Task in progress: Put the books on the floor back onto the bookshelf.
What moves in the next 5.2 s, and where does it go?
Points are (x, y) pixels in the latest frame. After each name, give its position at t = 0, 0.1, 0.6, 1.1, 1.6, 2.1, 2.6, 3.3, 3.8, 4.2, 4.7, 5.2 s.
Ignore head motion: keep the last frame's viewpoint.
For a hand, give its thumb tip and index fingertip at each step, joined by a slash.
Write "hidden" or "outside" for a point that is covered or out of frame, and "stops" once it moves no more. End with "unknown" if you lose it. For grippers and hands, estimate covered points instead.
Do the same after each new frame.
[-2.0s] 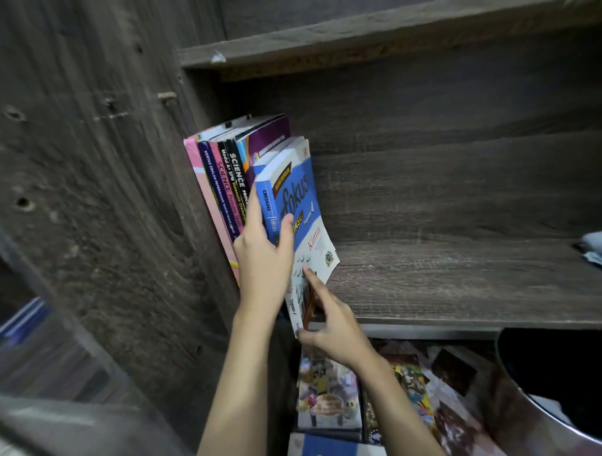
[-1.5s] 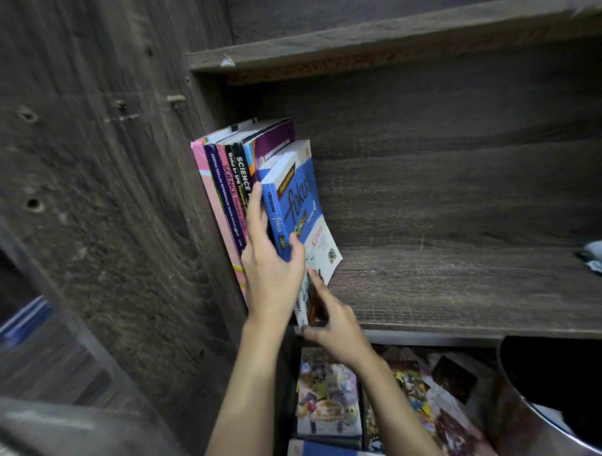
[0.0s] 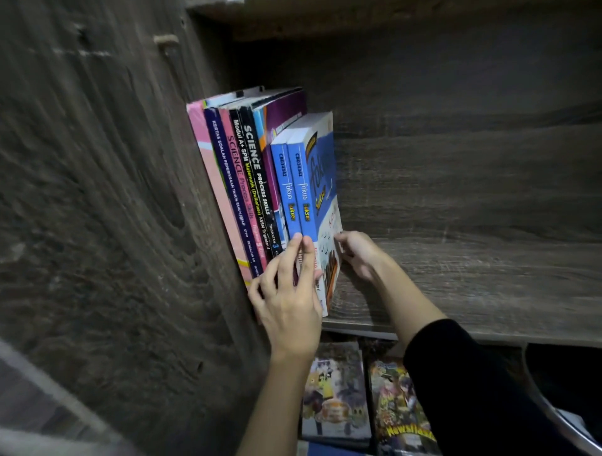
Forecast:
purple school notebook: hidden hidden hidden outside outside outside outside outside outside outside (601, 286) (461, 210)
teal and white PBD Plus Fizik book: hidden hidden hidden outside outside outside outside outside outside outside outside (571, 422)
left hand: (315, 267)/(304, 238) (314, 267)/(304, 239) (314, 266)/(309, 238) (469, 307)/(479, 279) outside outside outside outside outside outside outside/(572, 417) (417, 286)/(423, 292)
right hand: (334, 240)/(325, 236) (335, 239)/(324, 237) (341, 261)/(341, 253) (510, 331)/(505, 318) outside outside outside outside outside outside outside (579, 388)/(566, 335)

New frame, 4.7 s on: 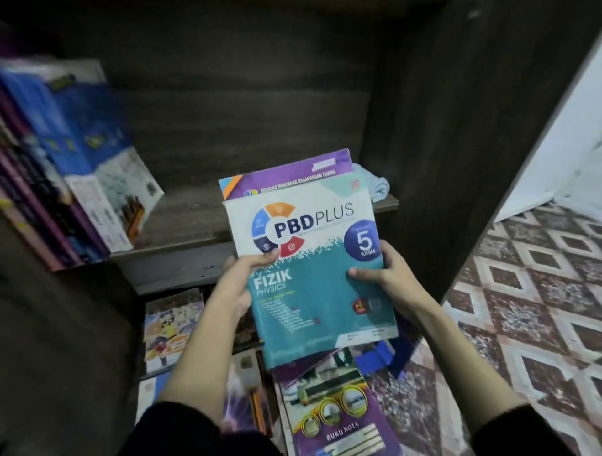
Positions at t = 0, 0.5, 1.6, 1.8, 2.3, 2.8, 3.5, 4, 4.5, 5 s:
purple school notebook: (287, 175) (208, 136) (217, 181) (220, 179) (228, 175) (238, 170) (291, 203) (291, 206) (286, 204) (280, 208)
green OMG workbook: hidden hidden hidden hidden hidden (233, 124) (320, 243) (296, 210) stops
teal and white PBD Plus Fizik book: (312, 268) (200, 210) (193, 214) (199, 214) (197, 209) (202, 100) (324, 208) (277, 226) stops
left hand: (283, 259)/(280, 251) (181, 193)/(185, 196) (190, 237)/(204, 251) (190, 238)/(203, 253) (191, 228)/(202, 241) (180, 162)/(223, 182) (261, 208)/(270, 206) (266, 225)/(263, 219) (269, 223)/(259, 217) (258, 232)/(261, 224)
right hand: (348, 273)/(356, 250) (263, 224)/(267, 203) (222, 235)/(260, 205) (212, 302)/(221, 226) (228, 260)/(221, 237) (267, 201)/(268, 154) (299, 217)/(314, 220) (295, 220)/(319, 245) (336, 201)/(378, 202) (311, 216)/(343, 206)

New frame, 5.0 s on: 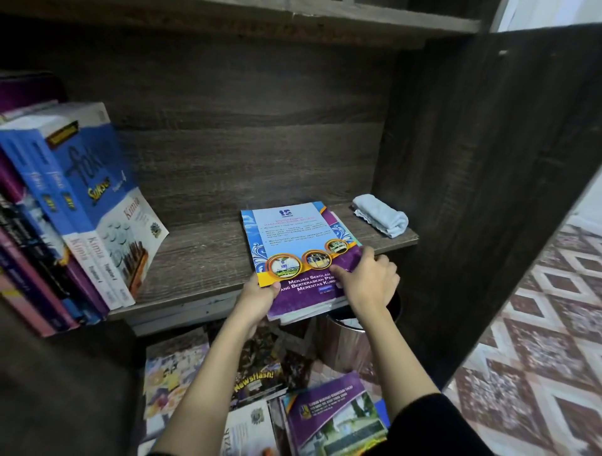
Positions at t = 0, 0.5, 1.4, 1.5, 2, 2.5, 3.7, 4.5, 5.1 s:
purple school notebook: (298, 254) (287, 263) (93, 172) (28, 172) (52, 187) (80, 193) (102, 182) stops
green OMG workbook: (315, 312) (315, 312) (315, 312) (315, 312) (315, 312) (315, 312) (312, 256) (298, 261) (286, 266)
left hand: (276, 283)/(279, 274) (238, 293)/(251, 282) (65, 123)/(47, 97) (66, 130)/(33, 95) (71, 198)/outside (70, 189)/(29, 154) (260, 254)/(252, 256) (263, 266)/(269, 276) (241, 267)/(251, 274)
right hand: (333, 265)/(366, 252) (318, 281)/(316, 263) (153, 271)/(150, 215) (137, 287)/(124, 228) (117, 294)/(99, 236) (114, 324)/(127, 257) (307, 241)/(314, 231) (313, 265)/(356, 246) (315, 267)/(327, 258)

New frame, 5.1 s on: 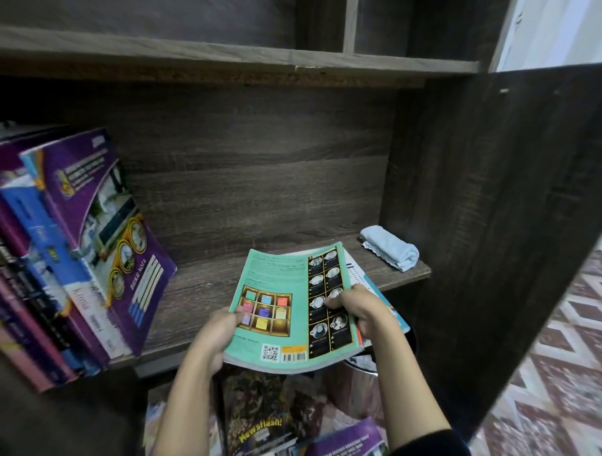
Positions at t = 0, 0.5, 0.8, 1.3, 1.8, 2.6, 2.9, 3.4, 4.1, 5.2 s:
green OMG workbook: (293, 306) (284, 255) (242, 222) (135, 233) (110, 246) (115, 245) (120, 249) stops
teal and white PBD Plus Fizik book: (372, 291) (372, 291) (372, 291) (372, 291) (372, 291) (372, 291) (372, 291) (372, 291) (324, 300) (286, 267)
left hand: (247, 308)/(257, 316) (230, 284)/(237, 284) (165, 240)/(173, 226) (86, 202)/(69, 176) (106, 244)/(80, 201) (101, 240)/(57, 235) (104, 242)/(61, 234) (97, 252)/(63, 233) (225, 267)/(227, 294) (231, 300)/(235, 294)
right hand: (323, 307)/(336, 296) (313, 260)/(312, 231) (262, 236)/(275, 191) (150, 293)/(153, 240) (119, 330)/(117, 266) (109, 355)/(139, 293) (148, 349)/(144, 301) (138, 349)/(144, 299) (332, 286)/(356, 277) (316, 283)/(318, 269)

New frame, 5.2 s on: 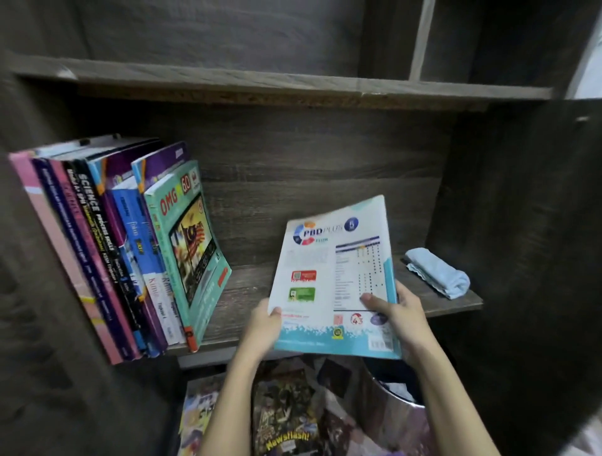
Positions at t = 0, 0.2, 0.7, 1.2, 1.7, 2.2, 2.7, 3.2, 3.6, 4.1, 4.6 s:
purple school notebook: (158, 169) (158, 169) (158, 169) (158, 169) (158, 169) (158, 169) (158, 169) (157, 210) (155, 215) (150, 250) (136, 261)
teal and white PBD Plus Fizik book: (334, 280) (305, 243) (192, 234) (187, 238) (182, 249) (188, 244) (190, 243) (186, 248) (194, 288) stops
left hand: (276, 305)/(280, 300) (251, 266)/(245, 251) (215, 213)/(149, 154) (194, 238)/(172, 184) (181, 244)/(152, 228) (181, 241)/(160, 239) (182, 245)/(152, 243) (165, 248)/(159, 237) (165, 249)/(160, 245) (166, 257)/(141, 237) (139, 274)/(118, 219)
right hand: (361, 299)/(364, 286) (329, 272)/(330, 254) (210, 317)/(213, 262) (189, 318)/(191, 269) (177, 362)/(198, 287) (186, 350)/(199, 300) (194, 346)/(205, 315) (182, 315)/(201, 282) (179, 313)/(200, 282) (181, 313)/(202, 282) (187, 313)/(203, 287)

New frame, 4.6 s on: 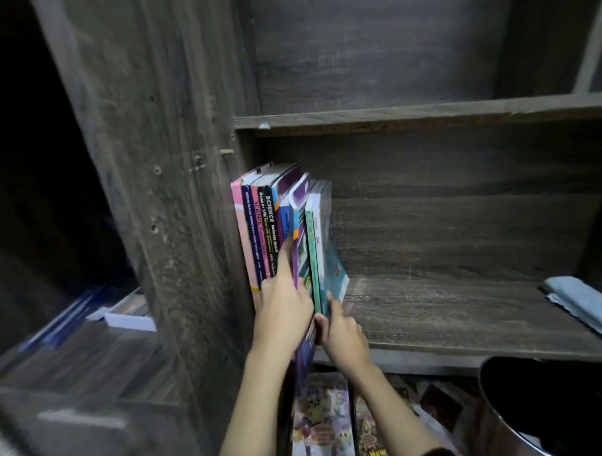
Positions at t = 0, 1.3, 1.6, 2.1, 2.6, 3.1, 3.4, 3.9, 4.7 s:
purple school notebook: (301, 263) (268, 276) (269, 270) (281, 235) (303, 182) (294, 272) (289, 269) (283, 259) (283, 252)
left hand: (300, 273)/(288, 230) (247, 260)/(237, 197) (248, 258)/(239, 185) (266, 223)/(257, 141) (290, 212)/(279, 131) (293, 280)/(280, 231) (285, 270)/(273, 224) (279, 266)/(265, 231) (296, 298)/(268, 267)
right hand: (318, 311)/(328, 291) (306, 231)/(292, 206) (313, 230)/(296, 205) (314, 225)/(313, 202) (317, 225)/(310, 205) (314, 225)/(310, 203) (309, 225)/(305, 204) (305, 225)/(300, 204) (302, 223)/(298, 203)

